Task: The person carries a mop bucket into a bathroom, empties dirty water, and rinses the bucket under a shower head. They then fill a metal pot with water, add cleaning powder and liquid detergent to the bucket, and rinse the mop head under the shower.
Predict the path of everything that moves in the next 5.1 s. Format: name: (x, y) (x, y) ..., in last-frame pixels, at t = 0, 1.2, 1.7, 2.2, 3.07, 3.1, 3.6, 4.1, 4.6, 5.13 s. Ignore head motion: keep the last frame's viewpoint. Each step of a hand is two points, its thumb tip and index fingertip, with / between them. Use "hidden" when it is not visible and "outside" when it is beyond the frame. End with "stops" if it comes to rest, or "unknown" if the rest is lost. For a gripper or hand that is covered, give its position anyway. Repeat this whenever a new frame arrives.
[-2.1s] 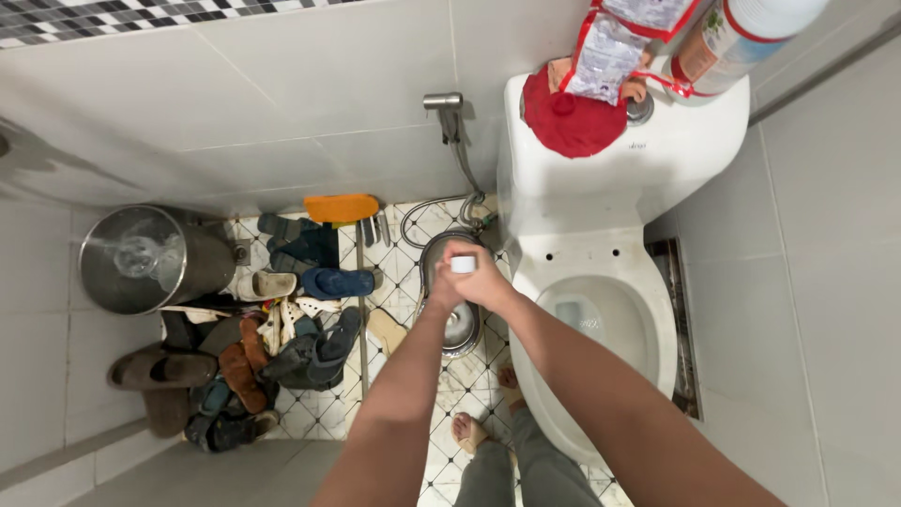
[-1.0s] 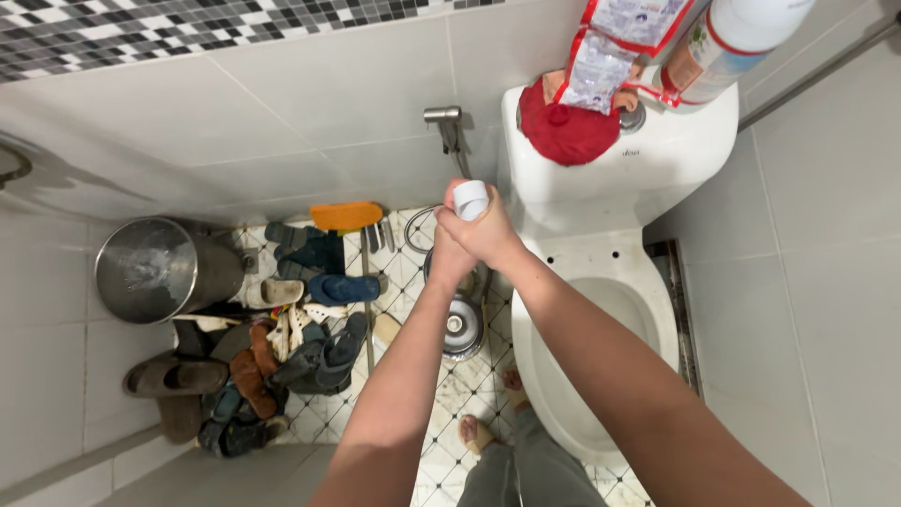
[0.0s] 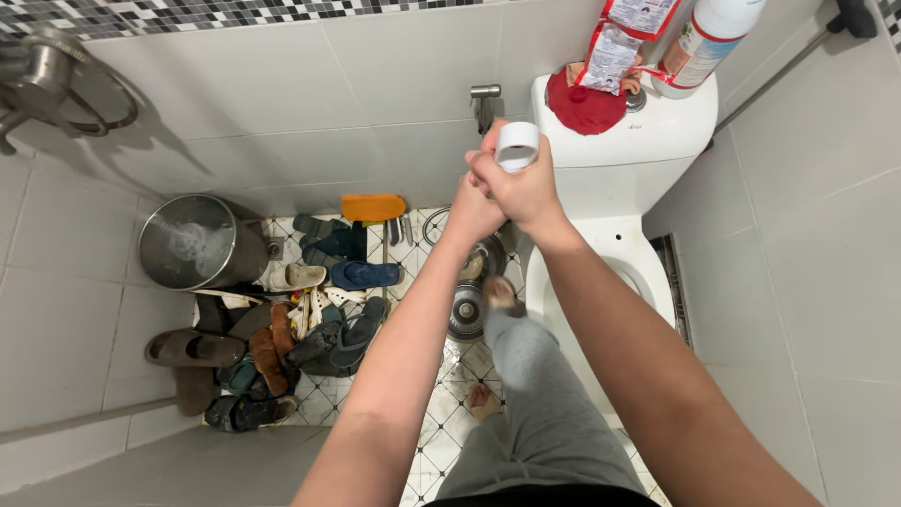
spin mop with white-tipped handle: (515, 154) (490, 174) (510, 182) (557, 173) (516, 199) (516, 199) (505, 228) (489, 214) (509, 189) (509, 189)
left hand: (520, 194)/(516, 170) (508, 200)/(494, 171) (527, 191)/(509, 161) (559, 194)/(550, 182) (531, 218)/(523, 208) (531, 219)/(523, 209) (508, 243)/(504, 237) (498, 248)/(469, 230) (480, 258)/(467, 249) (470, 292)/(459, 279)
right hand: (469, 156)/(486, 164) (441, 188)/(460, 197) (477, 182)/(490, 185) (528, 171)/(541, 177) (501, 189)/(512, 193) (499, 191)/(511, 195) (493, 216)/(499, 217) (485, 194)/(516, 177) (495, 190)/(504, 158) (501, 222)/(477, 169)

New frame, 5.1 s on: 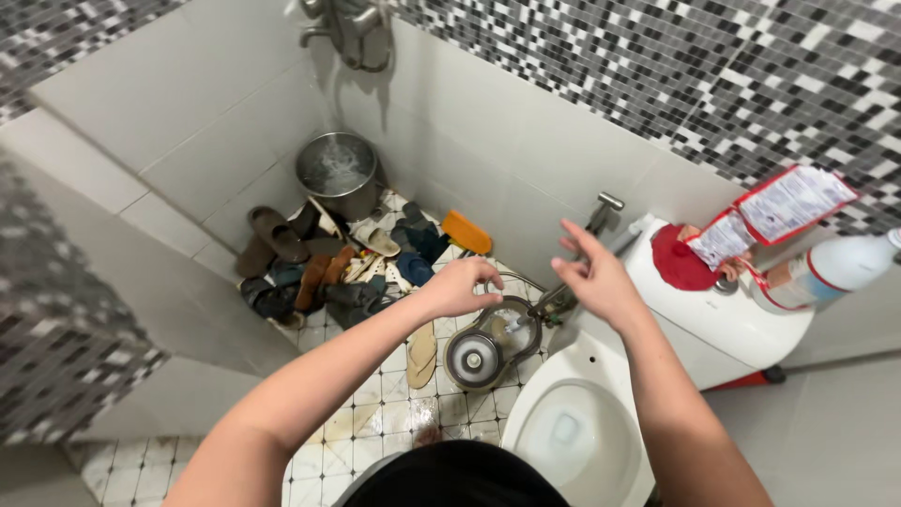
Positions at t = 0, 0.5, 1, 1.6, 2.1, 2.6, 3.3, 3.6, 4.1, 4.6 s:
left hand: (497, 302)/(497, 289) (441, 289)/(438, 278) (354, 275)/(349, 265) (315, 274)/(312, 266) (251, 326)/(251, 318) (184, 377)/(185, 368) (223, 412)/(224, 411) (221, 449)/(220, 449) (259, 394)/(260, 393) (311, 336)/(313, 334)
right hand: (553, 267)/(563, 224) (499, 267)/(499, 233) (411, 249)/(409, 220) (377, 253)/(374, 226) (285, 278)/(272, 257) (204, 336)/(187, 318) (217, 378)/(207, 368) (209, 413)/(200, 407) (275, 342)/(268, 338) (377, 281)/(372, 278)

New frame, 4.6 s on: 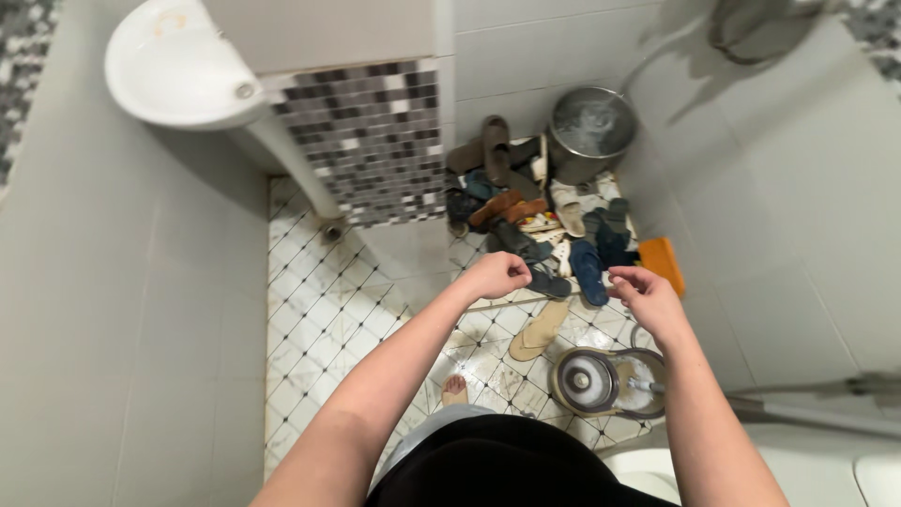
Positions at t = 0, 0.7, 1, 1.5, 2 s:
left hand: (527, 281)/(526, 278) (524, 256)/(515, 255) (521, 252)/(507, 250) (558, 223)/(558, 215) (643, 92)/(644, 79)
right hand: (618, 280)/(611, 272) (607, 267)/(602, 260) (591, 253)/(587, 245) (605, 238)/(608, 229) (669, 108)/(688, 73)

